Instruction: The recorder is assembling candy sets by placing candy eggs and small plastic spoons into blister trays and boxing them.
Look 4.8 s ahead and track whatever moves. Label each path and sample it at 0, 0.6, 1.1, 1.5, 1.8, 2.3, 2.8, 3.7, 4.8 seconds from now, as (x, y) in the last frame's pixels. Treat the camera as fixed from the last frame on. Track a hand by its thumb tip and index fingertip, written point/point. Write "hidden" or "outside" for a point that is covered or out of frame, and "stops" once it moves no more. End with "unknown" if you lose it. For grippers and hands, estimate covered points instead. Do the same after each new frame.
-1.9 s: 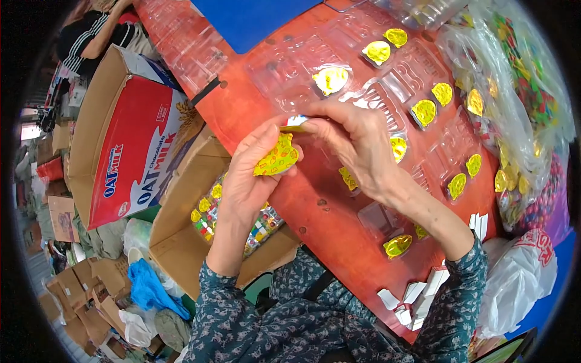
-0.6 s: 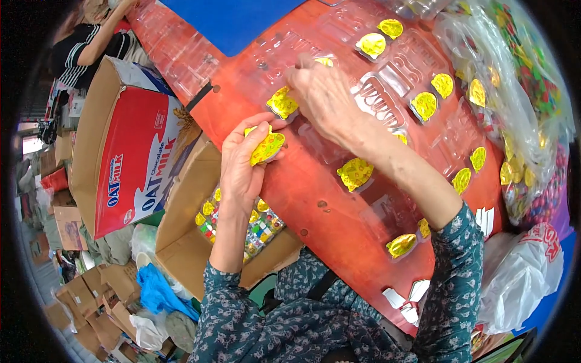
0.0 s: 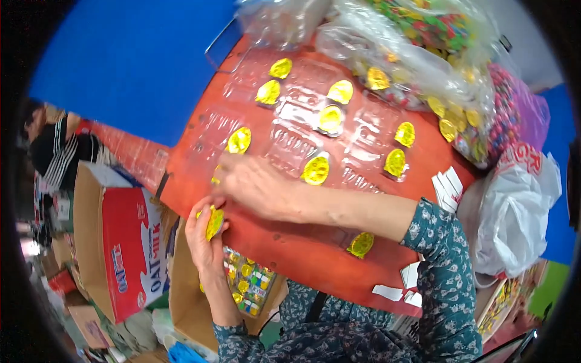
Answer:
white plastic bag with red print: (513, 211) (513, 211) (513, 211) (513, 211) (513, 211) (513, 211) (513, 211) (487, 221) (490, 206)
left hand: (204, 210)/(207, 200) (229, 170)/(281, 140) (284, 213)/(286, 180) (348, 234)/(356, 194) (344, 226)/(352, 192) (333, 268)/(341, 254) (355, 292)/(365, 281) (378, 285)/(393, 274) (394, 285)/(401, 280)
right hand: (226, 195)/(227, 188) (272, 152)/(272, 141) (439, 40)/(439, 42) (420, 17)/(427, 23) (441, 63)/(444, 59) (422, 287)/(424, 279) (408, 303)/(410, 298) (486, 265)/(487, 262) (465, 260)/(470, 248)

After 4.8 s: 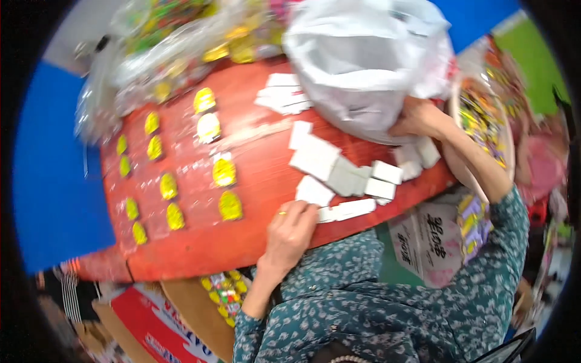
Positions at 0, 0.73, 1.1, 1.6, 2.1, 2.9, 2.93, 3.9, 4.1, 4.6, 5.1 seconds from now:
white plastic bag with red print: (368, 59) (388, 66) (384, 68) (386, 62) (365, 42) stops
bunch of small white plastic spoons: hidden hidden hidden (394, 108) (344, 138) (265, 199) (267, 201) (225, 241) (235, 241) (231, 249) (225, 248)
small white plastic spoon: hidden hidden hidden hidden hidden (278, 194) (280, 196) (205, 210) stops
small white plastic spoon: hidden hidden hidden hidden hidden hidden hidden (293, 190) (291, 193) (200, 162) (181, 143)
left hand: (316, 217)/(317, 208) (374, 53)/(375, 51) (369, 51)/(369, 44) (374, 68)/(373, 61) (309, 124)/(346, 114) (252, 192)/(263, 180) (251, 194)/(264, 182) (213, 234)/(225, 226) (219, 230)/(233, 221) (221, 238)/(230, 230) (216, 237)/(225, 230)
right hand: (397, 131)/(398, 114) (385, 134)/(398, 124) (390, 127)/(396, 122) (404, 115)/(401, 109) (353, 137)/(346, 135) (282, 182)/(277, 174) (282, 185)/(277, 177) (305, 189)/(306, 187) (304, 190)/(304, 185) (211, 161)/(212, 158) (199, 142)/(192, 136)

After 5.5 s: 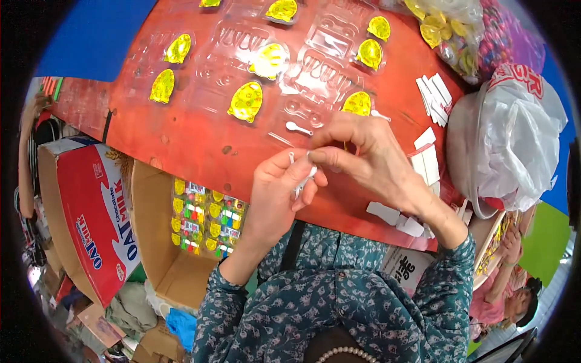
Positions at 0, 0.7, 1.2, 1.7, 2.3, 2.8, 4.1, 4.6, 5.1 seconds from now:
bunch of small white plastic spoons: (304, 180) (228, 179) (235, 177) (232, 160) (233, 145) (213, 154) (186, 150) (187, 150) (195, 143)
small white plastic spoon: hidden hidden hidden hidden (263, 14) (250, 13) stops
left hand: (305, 157)/(317, 162) (219, 161)/(235, 148) (234, 150)/(244, 145) (235, 142)/(248, 132) (230, 140)/(238, 117) (212, 149)/(215, 126) (183, 145)/(179, 122) (182, 144)/(179, 123) (189, 146)/(182, 127)
right hand: (322, 155)/(324, 149) (207, 87)/(198, 82) (230, 151)/(229, 143) (264, 17)/(272, 18) (274, 3)/outside (392, 119)/(396, 116) (384, 118)/(391, 112) (391, 112)/(400, 111) outside

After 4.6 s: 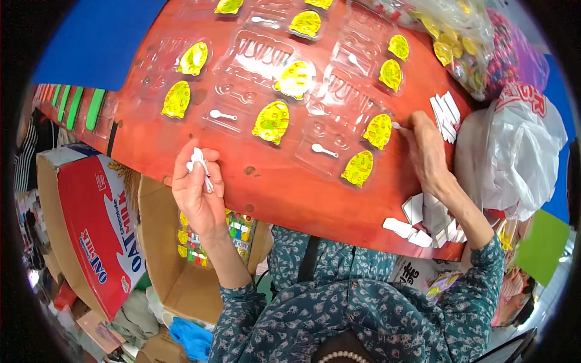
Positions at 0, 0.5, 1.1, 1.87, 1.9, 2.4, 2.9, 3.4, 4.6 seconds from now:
bunch of small white plastic spoons: (200, 168) (208, 160) (202, 168) (202, 166) (203, 168) (202, 168) (197, 169) (197, 168) (239, 188)
small white plastic spoon: (399, 127) hidden hidden hidden hidden (191, 13) stops
small white plastic spoon: hidden hidden hidden hidden hidden hidden (196, 153) (139, 105) (139, 105)
left hand: (194, 162)/(190, 139) (202, 163)/(193, 144) (202, 168)/(195, 150) (200, 169)/(192, 152) (198, 170)/(190, 154) (199, 162)/(196, 149) (195, 162)/(194, 148) (196, 162)/(194, 150) (211, 162)/(236, 152)
right hand: (402, 126)/(410, 126) outside outside (192, 8)/(202, 8) (188, 24)/(201, 23) (205, 140)/(216, 135) (187, 136)/(189, 122) (133, 98)/(125, 97) (245, 170)/(237, 161)

